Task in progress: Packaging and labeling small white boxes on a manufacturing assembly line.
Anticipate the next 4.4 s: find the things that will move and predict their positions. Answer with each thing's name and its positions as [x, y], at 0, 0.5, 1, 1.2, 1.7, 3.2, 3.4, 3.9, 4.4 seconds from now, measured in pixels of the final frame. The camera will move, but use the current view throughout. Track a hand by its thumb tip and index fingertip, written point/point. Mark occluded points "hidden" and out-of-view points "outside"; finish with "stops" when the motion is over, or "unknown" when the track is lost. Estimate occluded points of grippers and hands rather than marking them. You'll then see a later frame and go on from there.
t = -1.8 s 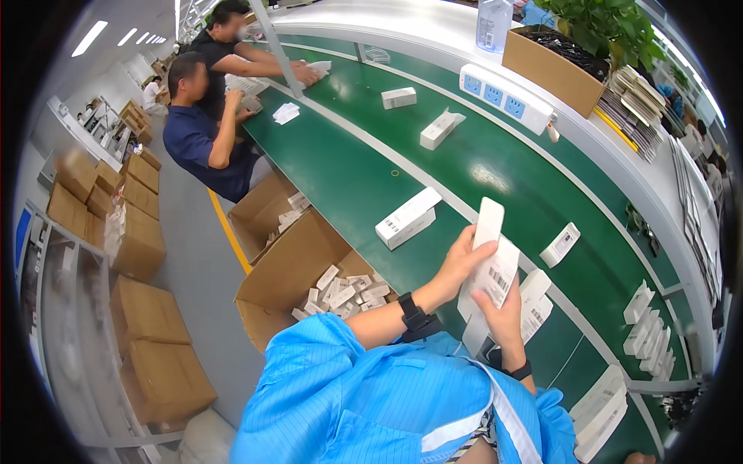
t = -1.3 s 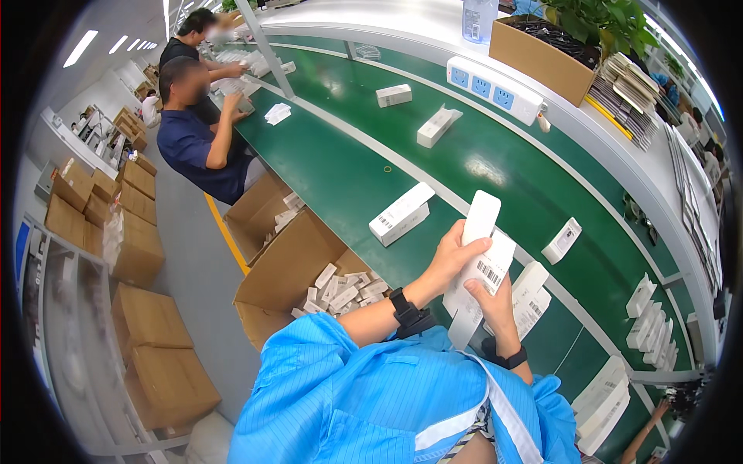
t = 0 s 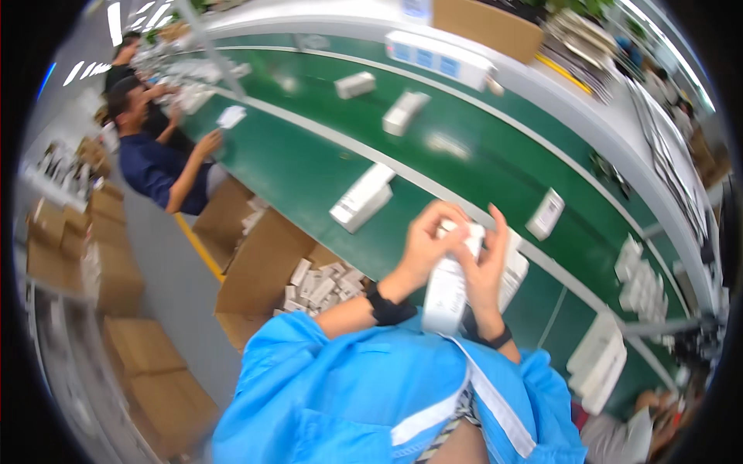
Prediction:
small white barcode box: [512, 269] [512, 269] [511, 277] [463, 258] [476, 264] [433, 285] [422, 275] hidden hidden
small white barcode box: hidden hidden hidden [506, 270] [506, 270] [506, 270] [506, 270] [492, 278] [457, 250]
left hand: [464, 228]/[460, 211] [451, 232]/[453, 237] [388, 244]/[389, 237] [451, 240]/[439, 210] [455, 225]/[454, 197] [449, 226]/[453, 232] [426, 223]/[428, 221] [365, 238]/[365, 230] [459, 226]/[451, 202]
right hand: [453, 246]/[494, 207] [450, 251]/[478, 218] [519, 286]/[524, 291] [472, 278]/[481, 275] [454, 256]/[502, 217] [439, 242]/[460, 213] [434, 247]/[452, 213] [504, 286]/[514, 290] [450, 270]/[461, 258]

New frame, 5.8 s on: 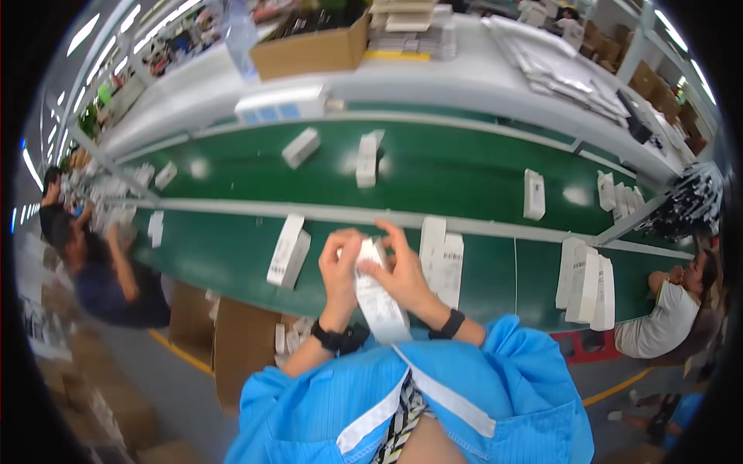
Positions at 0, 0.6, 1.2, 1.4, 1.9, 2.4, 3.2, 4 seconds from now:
small white barcode box: [378, 296] [313, 295] hidden hidden hidden hidden hidden hidden
small white barcode box: [442, 261] [442, 261] [373, 260] [372, 257] [364, 272] [349, 298] [332, 294] hidden
small white barcode box: hidden hidden [434, 257] [434, 257] [434, 257] [434, 257] [434, 257] [359, 258]
left hand: [357, 241]/[357, 244] [286, 250]/[293, 256] [368, 243]/[355, 227] [364, 234]/[353, 220] [342, 242]/[340, 224] [326, 251]/[321, 244] [312, 249]/[325, 252] [339, 249]/[331, 232]
right hand: [361, 266]/[381, 223] [401, 255]/[426, 230] [386, 286]/[392, 276] [375, 275]/[381, 261] [359, 249]/[366, 216] [335, 264]/[349, 229] [310, 271]/[331, 228] [385, 274]/[390, 269]

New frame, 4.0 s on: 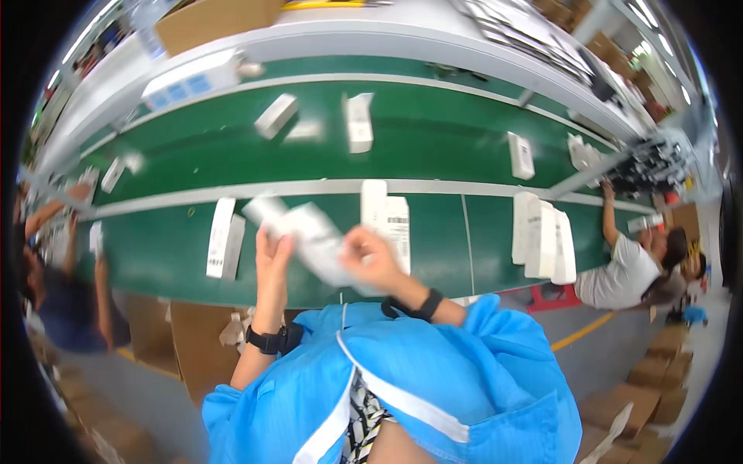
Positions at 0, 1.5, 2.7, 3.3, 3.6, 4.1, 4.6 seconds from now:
small white barcode box: [311, 241] [313, 268] hidden hidden hidden hidden hidden
small white barcode box: [388, 225] [388, 225] [319, 245] [330, 252] [329, 262] [325, 274] [241, 297]
left hand: [289, 236]/[276, 216] [278, 227]/[267, 213] [307, 221]/[284, 202] [303, 225]/[297, 201] [300, 230]/[308, 215] [297, 227]/[299, 222] [212, 260]/[216, 255]
right hand: [343, 256]/[348, 250] [292, 249]/[299, 201] [337, 260]/[346, 253] [313, 245]/[334, 187] [307, 247]/[324, 211] [298, 250]/[326, 198] [376, 223]/[405, 198]

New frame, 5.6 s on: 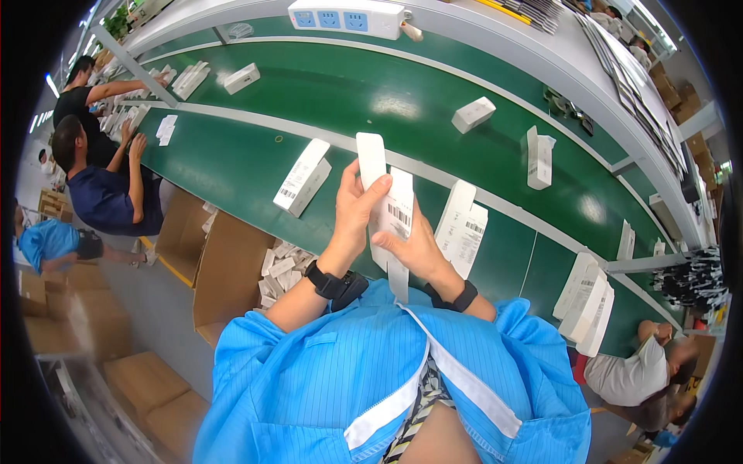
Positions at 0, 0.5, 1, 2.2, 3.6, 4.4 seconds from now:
small white barcode box: [390, 215] [377, 210] [365, 226] [276, 234] hidden hidden
small white barcode box: [462, 230] [462, 230] [462, 230] [462, 230] [403, 220] [401, 245]
left hand: [386, 177]/[370, 160] [373, 186]/[374, 167] [362, 173]/[372, 171] [269, 188]/[276, 194] [395, 187]/[393, 170] [403, 194]/[398, 180]
right hand: [370, 243]/[395, 174] [368, 234]/[397, 165] [377, 201]/[392, 171] [432, 204]/[462, 186] [385, 232]/[416, 177] [401, 217]/[426, 183]

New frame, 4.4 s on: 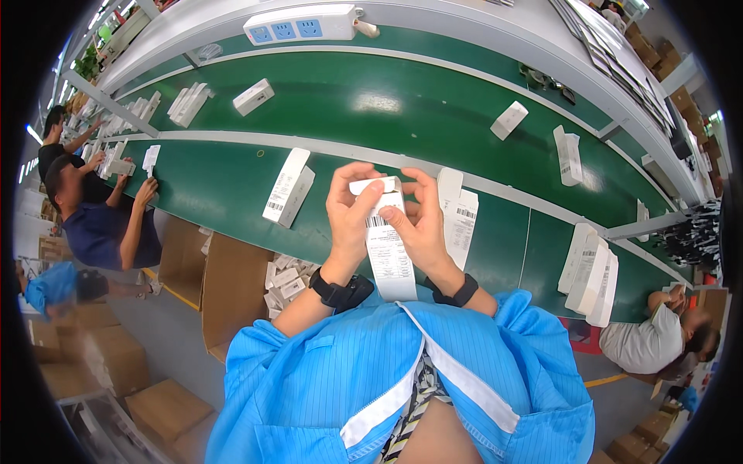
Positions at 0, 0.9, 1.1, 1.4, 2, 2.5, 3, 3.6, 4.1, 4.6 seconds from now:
small white barcode box: [388, 238] [248, 266] hidden hidden hidden hidden hidden hidden hidden hidden
small white barcode box: [459, 220] [462, 214] [393, 218] [407, 213] [403, 244] [403, 245] [317, 272] hidden hidden hidden
small white barcode box: hidden hidden [465, 219] [465, 219] [465, 219] [465, 219] [456, 225] [417, 230] [421, 246] [423, 266]
left hand: [381, 186]/[375, 173] [325, 215]/[323, 203] [385, 188]/[369, 169] [387, 182]/[379, 154] [385, 188]/[382, 178] [393, 190]/[397, 197] [303, 211]/[304, 205] [408, 182]/[385, 168] [390, 201]/[394, 176] [414, 214]/[410, 194]
right hand: [383, 209]/[405, 172] [474, 219]/[483, 223] [399, 243]/[412, 231] [388, 224]/[428, 164] [396, 211]/[416, 181] [394, 212]/[417, 176] [471, 228]/[483, 228] [430, 237]/[436, 229] [405, 226]/[421, 180] [405, 232]/[436, 190]

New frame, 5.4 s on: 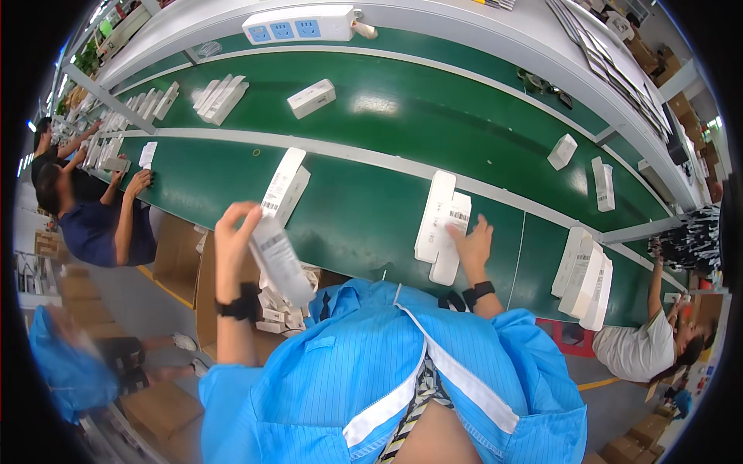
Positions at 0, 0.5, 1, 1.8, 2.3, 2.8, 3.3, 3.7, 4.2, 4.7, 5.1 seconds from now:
small white barcode box: [443, 227] [387, 226] [399, 221] [344, 248] [323, 272] [218, 317] hidden hidden hidden hidden hidden
left hand: [259, 212]/[258, 214] [375, 193]/[362, 172] [373, 186]/[369, 161] [299, 204]/[299, 199] [262, 245]/[272, 241] [184, 286]/[171, 278] [218, 178]/[215, 169] [217, 206]/[217, 203] [234, 227]/[234, 220] [263, 263]/[251, 242] [256, 298]/[235, 277]
right hand: [452, 228]/[478, 217] [399, 248]/[406, 243] [388, 219]/[411, 167] [320, 235]/[329, 177] [286, 259]/[289, 206] [309, 239]/[308, 224] [259, 303]/[250, 274] [256, 318]/[248, 298] [249, 287]/[248, 276] [272, 291]/[269, 283] [275, 315]/[268, 309]

